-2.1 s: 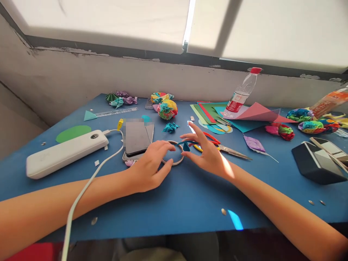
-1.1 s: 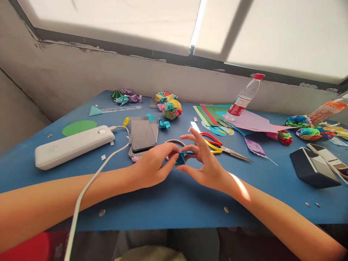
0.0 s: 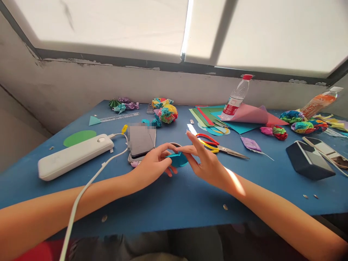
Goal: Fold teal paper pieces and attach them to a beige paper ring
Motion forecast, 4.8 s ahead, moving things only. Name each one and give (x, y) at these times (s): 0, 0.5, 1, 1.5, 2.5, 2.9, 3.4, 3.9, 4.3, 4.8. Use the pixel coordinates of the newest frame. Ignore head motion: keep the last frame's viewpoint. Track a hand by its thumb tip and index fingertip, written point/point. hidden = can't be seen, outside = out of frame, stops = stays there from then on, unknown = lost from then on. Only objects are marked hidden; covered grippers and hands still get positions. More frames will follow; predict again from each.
folded teal paper piece: (178, 159) (178, 165) (167, 141) (175, 142) (171, 142) (178, 146) (179, 150) (178, 151) (176, 153) (174, 149)
left hand: (172, 160)/(179, 152) (172, 161)/(171, 167) (167, 141)/(168, 146) (173, 146)/(174, 144) (174, 151)/(171, 159) (174, 158)/(173, 161) (174, 161)/(176, 162) (174, 158)/(177, 164) (172, 159)/(176, 166) (173, 156)/(174, 162)
right hand: (187, 156)/(188, 132) (188, 160)/(179, 150) (166, 165)/(164, 165) (173, 156)/(172, 155) (177, 155)/(188, 132) (180, 153)/(188, 138) (180, 156)/(189, 136) (179, 157)/(187, 139) (177, 158)/(186, 138) (177, 155)/(185, 138)

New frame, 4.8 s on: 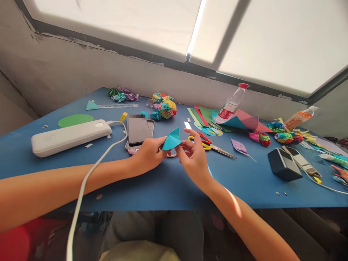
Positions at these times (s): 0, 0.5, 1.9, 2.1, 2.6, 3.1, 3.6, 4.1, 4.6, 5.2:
folded teal paper piece: (172, 140) (174, 138) (176, 138) (178, 141) (176, 138) (178, 141) (177, 142) (178, 142) (180, 142) (176, 137)
left hand: (170, 146)/(170, 152) (176, 141)/(171, 150) (172, 150)/(175, 150) (170, 150)/(175, 151) (171, 148)/(170, 151) (172, 148)/(172, 151) (173, 149)/(174, 152) (175, 150)/(175, 153) (177, 151)/(178, 153) (172, 145)/(170, 151)
right hand: (174, 145)/(183, 131) (174, 143)/(175, 153) (176, 148)/(172, 148) (177, 147)/(174, 150) (176, 146)/(171, 147) (176, 148)/(173, 151) (176, 149)/(176, 152) (178, 148)/(178, 153) (176, 147)/(177, 150) (185, 141)/(185, 146)

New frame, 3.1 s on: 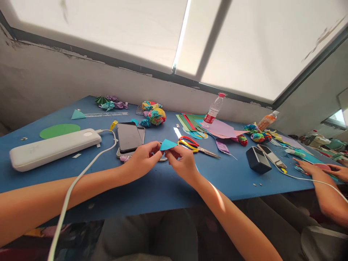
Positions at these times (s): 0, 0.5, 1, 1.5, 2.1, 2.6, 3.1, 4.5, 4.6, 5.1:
folded teal paper piece: (168, 145) (168, 146) (169, 146) (170, 146) (167, 142) (167, 140) (170, 149) (169, 156) (167, 157) (169, 170)
left hand: (163, 152)/(163, 155) (164, 153)/(165, 156) (166, 153)/(166, 157) (168, 154)/(168, 157) (163, 150)/(161, 154) (160, 148)/(158, 151) (163, 140)/(163, 157) (173, 154)/(168, 162) (171, 156)/(165, 162) (158, 162)/(159, 155)
right hand: (167, 151)/(164, 155) (167, 152)/(167, 156) (169, 152)/(169, 156) (167, 151)/(168, 154) (174, 145)/(175, 149) (177, 141)/(175, 143) (171, 146)/(173, 155) (167, 151)/(169, 161) (168, 148)/(170, 160) (178, 151)/(172, 148)

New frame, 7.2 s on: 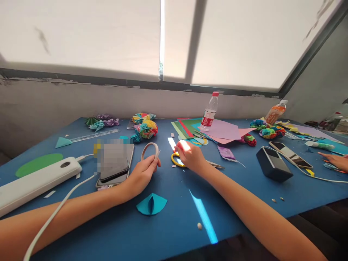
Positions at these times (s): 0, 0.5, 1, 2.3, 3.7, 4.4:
beige ring of tape: (150, 154) (155, 157) (155, 162) (154, 162) (156, 165) (158, 166)
red and yellow handled scissors: (200, 161) (203, 161) (205, 144) hidden (173, 160) (186, 141)
left hand: (159, 158)/(159, 167) (158, 171)/(160, 176) (161, 172)/(160, 175) (161, 171)/(160, 174) (165, 173)/(159, 179) (163, 167)/(164, 169)
right hand: (177, 147)/(177, 150) (179, 157)/(179, 159) (198, 123)/(201, 123) unknown

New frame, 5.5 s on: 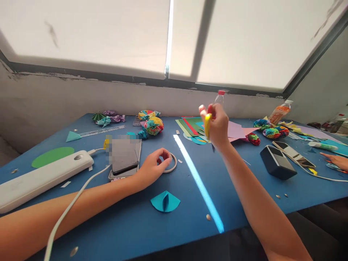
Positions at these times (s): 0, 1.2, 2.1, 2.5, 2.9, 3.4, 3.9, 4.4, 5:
red and yellow handled scissors: (210, 133) (198, 154) stops
small white strip of tape: hidden (170, 150) (190, 191) (176, 218) (177, 205) hidden hidden hidden hidden
left hand: (173, 158)/(171, 160) (170, 157)/(170, 147) (163, 192)/(179, 191) (167, 196)/(175, 199) (167, 194)/(174, 200) (167, 193)/(174, 197) (168, 193)/(174, 198) (168, 193)/(174, 198) (167, 193)/(177, 197)
right hand: (201, 112)/(206, 118) (172, 147)/(172, 149) (192, 193)/(192, 196) (180, 224)/(180, 231) (181, 211)/(181, 217) (179, 206)/(179, 215) (180, 204)/(180, 214) (182, 200)/(180, 204) (182, 202)/(178, 204)

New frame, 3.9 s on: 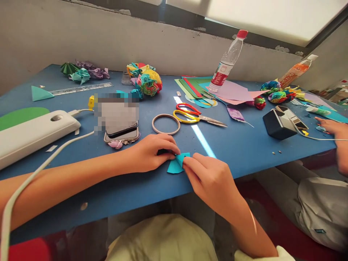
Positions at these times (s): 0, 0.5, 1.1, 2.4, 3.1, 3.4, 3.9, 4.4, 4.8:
folded teal paper piece: (178, 163) (178, 163) (179, 163) (181, 149) (164, 131) (163, 130) (160, 130) (160, 129) (163, 130)
left hand: (174, 154)/(180, 158) (174, 153)/(181, 157) (174, 154)/(184, 156) (170, 141)/(184, 143) (157, 128)/(169, 128) (157, 128)/(167, 129) (166, 133)/(170, 125) (158, 129)/(165, 121) (160, 130)/(161, 132)
right hand: (189, 163)/(188, 171) (190, 159)/(187, 162) (190, 161)/(185, 163) (189, 147)/(192, 157) (172, 127)/(172, 132) (172, 129)/(169, 132) (170, 132)/(173, 136) stops

